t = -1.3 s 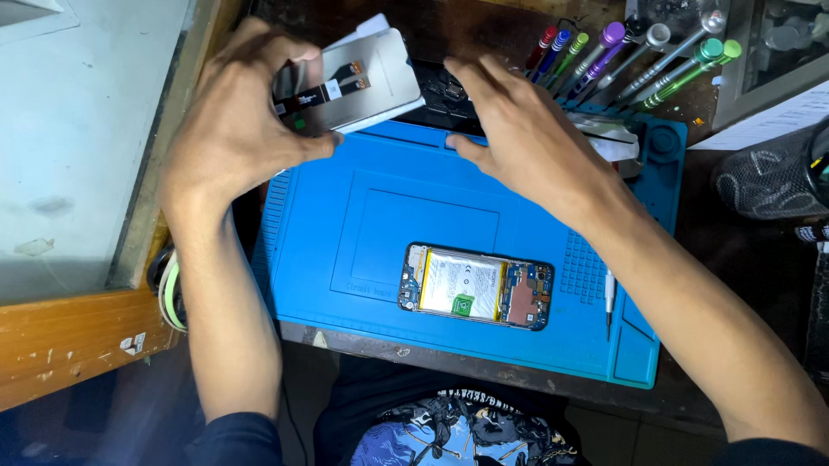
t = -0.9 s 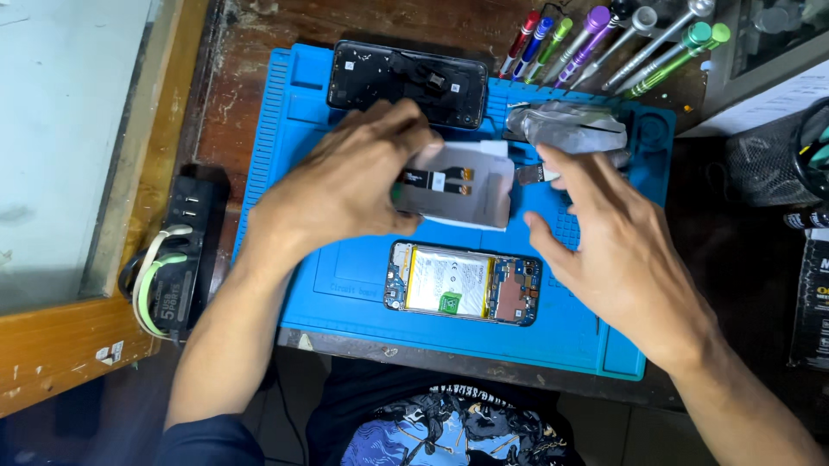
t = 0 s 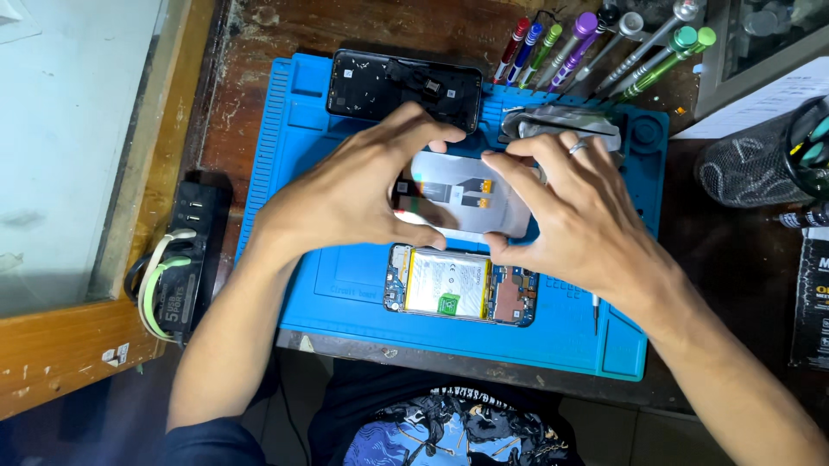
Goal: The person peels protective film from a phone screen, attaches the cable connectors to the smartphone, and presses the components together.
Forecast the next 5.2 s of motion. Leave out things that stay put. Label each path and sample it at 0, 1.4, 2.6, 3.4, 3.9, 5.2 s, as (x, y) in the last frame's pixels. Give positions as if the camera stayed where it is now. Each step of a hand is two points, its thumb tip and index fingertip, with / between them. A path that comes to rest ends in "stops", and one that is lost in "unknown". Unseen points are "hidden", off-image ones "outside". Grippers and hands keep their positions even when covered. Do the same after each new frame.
replacement phone screen with flex cable: (459, 194) (502, 107) (497, 125) (486, 116) (495, 119) (520, 141)
left hand: (431, 237)/(460, 140) (493, 192)/(497, 140) (496, 204)/(494, 161) (483, 194)/(481, 170) (490, 203)/(488, 157) (490, 243)/(501, 176)
right hand: (491, 234)/(494, 154) (517, 174)/(518, 168) (516, 182)/(524, 179) (503, 194)/(499, 197) (497, 207)/(497, 213) (524, 216)/(539, 173)

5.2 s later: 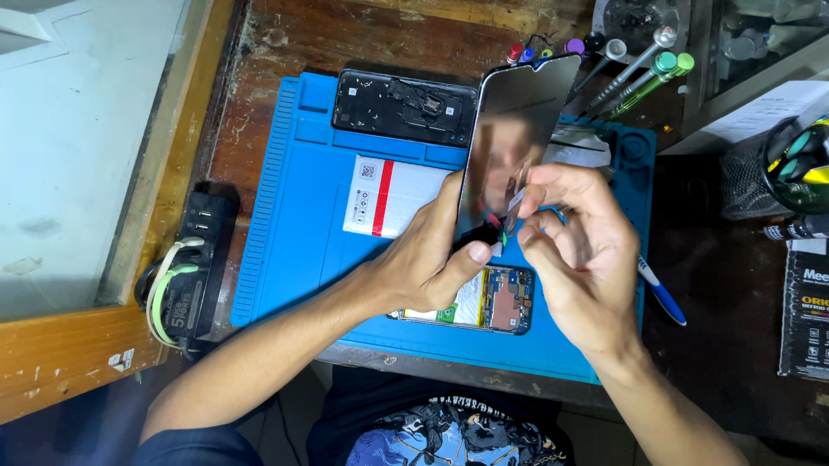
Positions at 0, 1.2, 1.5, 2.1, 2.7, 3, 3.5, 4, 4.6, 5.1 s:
replacement phone screen with flex cable: (513, 153) (485, 180) (486, 221) (445, 172) (412, 172) (408, 184) (421, 200) (417, 206) (352, 254) (345, 250)
white foam sleeve with red stripes: (417, 202) (417, 202) (417, 202) (417, 202) (417, 202) (417, 202) (417, 202) (431, 212) (369, 254) (358, 251)
left hand: (486, 246)/(496, 186) (454, 195)/(485, 181) (468, 225)/(484, 225) (457, 257)/(465, 89) (428, 242)/(445, 114) (409, 235)/(436, 142) (427, 243)/(445, 167) (419, 251)/(443, 179) (351, 299)/(375, 225) (471, 294)/(478, 256)
right hand: (518, 223)/(531, 182) (511, 198)/(558, 112) (532, 239)/(502, 134) (452, 245)/(496, 146) (480, 215)/(491, 185) (526, 218)/(526, 190) (554, 235)/(547, 210) (548, 244)/(542, 222) (497, 291)/(492, 266) (495, 288)/(495, 250)

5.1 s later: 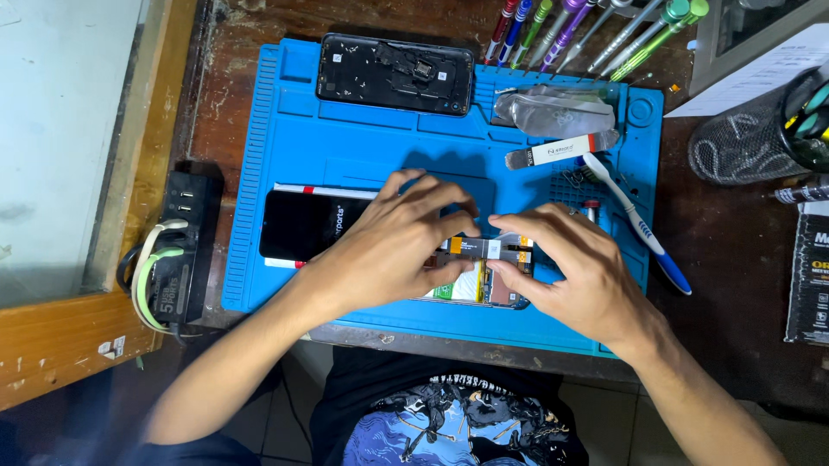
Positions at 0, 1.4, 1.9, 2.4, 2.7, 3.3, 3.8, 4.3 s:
left hand: (468, 270)/(475, 231) (463, 267)/(478, 260) (457, 272)/(464, 265) (453, 273)/(459, 266) (458, 271)/(458, 265) (459, 273)/(457, 267) (456, 264)/(464, 258) (452, 263)/(462, 254)
right hand: (493, 263)/(491, 223) (493, 286)/(486, 273) (495, 283)/(494, 279) (491, 287)/(504, 289) (495, 285)/(493, 279) (491, 287)/(496, 277) (476, 287)/(476, 274) (476, 284)/(473, 273)

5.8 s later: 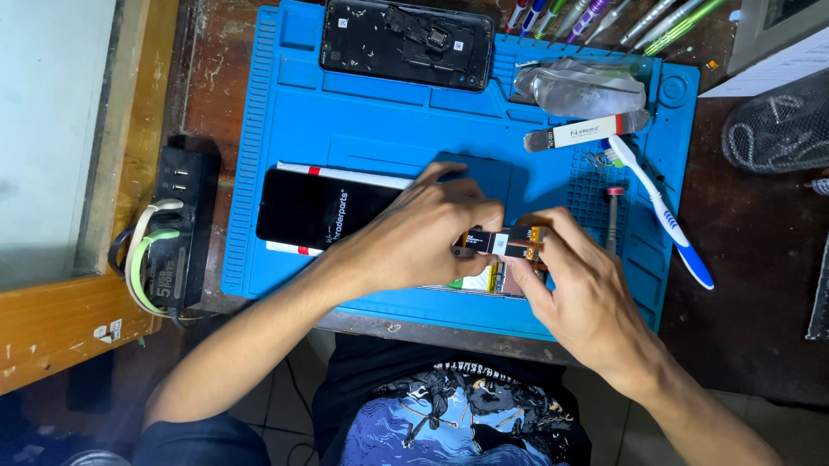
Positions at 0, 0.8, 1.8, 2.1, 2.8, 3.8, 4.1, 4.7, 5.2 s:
replacement phone screen with flex cable: (334, 214) (340, 214) (343, 215) (339, 198) (337, 163) stops
white foam sleeve with red stripes: (354, 214) (354, 214) (363, 220) (358, 201) (357, 164) stops
small clear adhesive film: hidden hidden (565, 229) (553, 234) (537, 232) (530, 266) (528, 264) (509, 260) (499, 260)
left hand: (484, 257)/(482, 240) (490, 242)/(477, 227) (407, 287)/(443, 184) (410, 265)/(443, 167) (538, 261)/(541, 213) (518, 266)/(506, 281) (523, 262)/(492, 263) (514, 260)/(500, 228) (501, 253)/(489, 230)
right hand: (514, 257)/(522, 245) (489, 303)/(505, 272) (573, 225)/(572, 216) (568, 241)/(565, 231) (575, 313)/(540, 242) (524, 275)/(533, 273) (535, 272)/(540, 272) (510, 280)/(508, 276) (498, 276)/(493, 274)

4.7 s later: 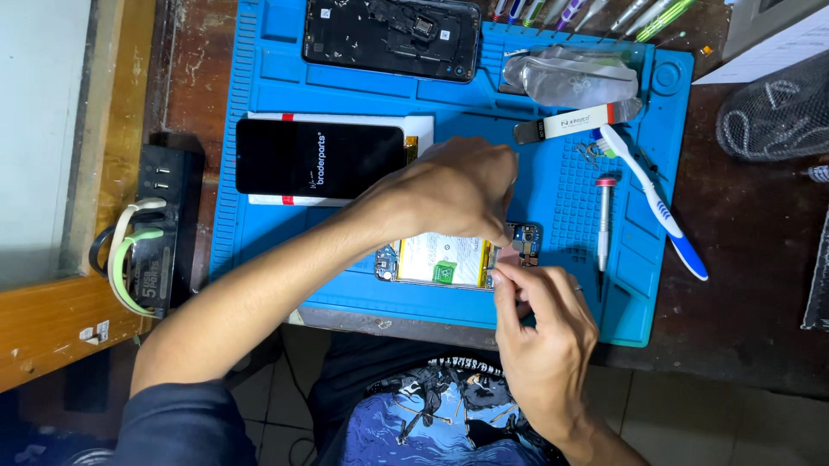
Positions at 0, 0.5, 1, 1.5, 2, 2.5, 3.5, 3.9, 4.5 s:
replacement phone screen with flex cable: (320, 159) (320, 159) (320, 159) (320, 159) (320, 159) (320, 159) (320, 161) (322, 167) (315, 244)
white foam sleeve with red stripes: (341, 159) (341, 159) (341, 159) (341, 159) (341, 159) (341, 159) (341, 162) (344, 168) (337, 245)
left hand: (504, 255)/(490, 224) (491, 249)/(479, 226) (491, 242)/(486, 228) (474, 223)/(486, 230) (465, 254)/(474, 256) (454, 268)/(477, 273) (343, 215)/(355, 117) (338, 220)/(353, 130) (326, 293)/(347, 207)
right hand: (500, 276)/(497, 272) (488, 272)/(481, 270) (477, 271)/(480, 272) (465, 299)/(473, 275) (444, 315)/(470, 278) (456, 315)/(480, 289) (490, 191)/(482, 138) (489, 191)/(490, 170) (480, 260)/(477, 242)

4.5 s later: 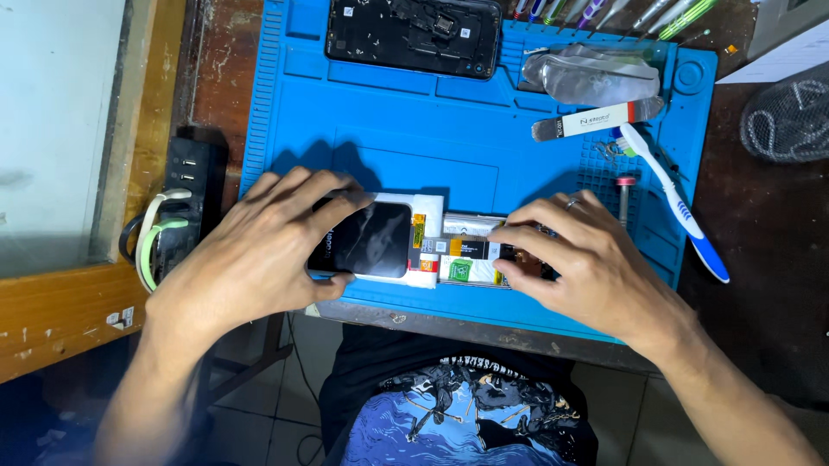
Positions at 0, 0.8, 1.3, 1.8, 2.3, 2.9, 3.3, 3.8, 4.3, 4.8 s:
replacement phone screen with flex cable: (333, 234) (335, 230) (351, 199) (351, 204) stops
white foam sleeve with red stripes: (354, 237) (356, 234) (373, 203) stops
opened smartphone with exposed battery: (479, 252) (479, 248) (511, 225) stops
left hand: (342, 284)/(365, 199) (343, 287)/(366, 195) (359, 257)/(387, 168) (355, 258)/(387, 171) (371, 267)/(395, 180) (524, 264)/(532, 219) (528, 256)/(529, 220) (522, 240)/(536, 215) (513, 227)/(536, 214) (507, 225)/(529, 218)
right hand: (496, 255)/(493, 237) (525, 296)/(527, 210) (550, 276)/(561, 194) (552, 271)/(553, 229) (550, 272)/(552, 226) stops

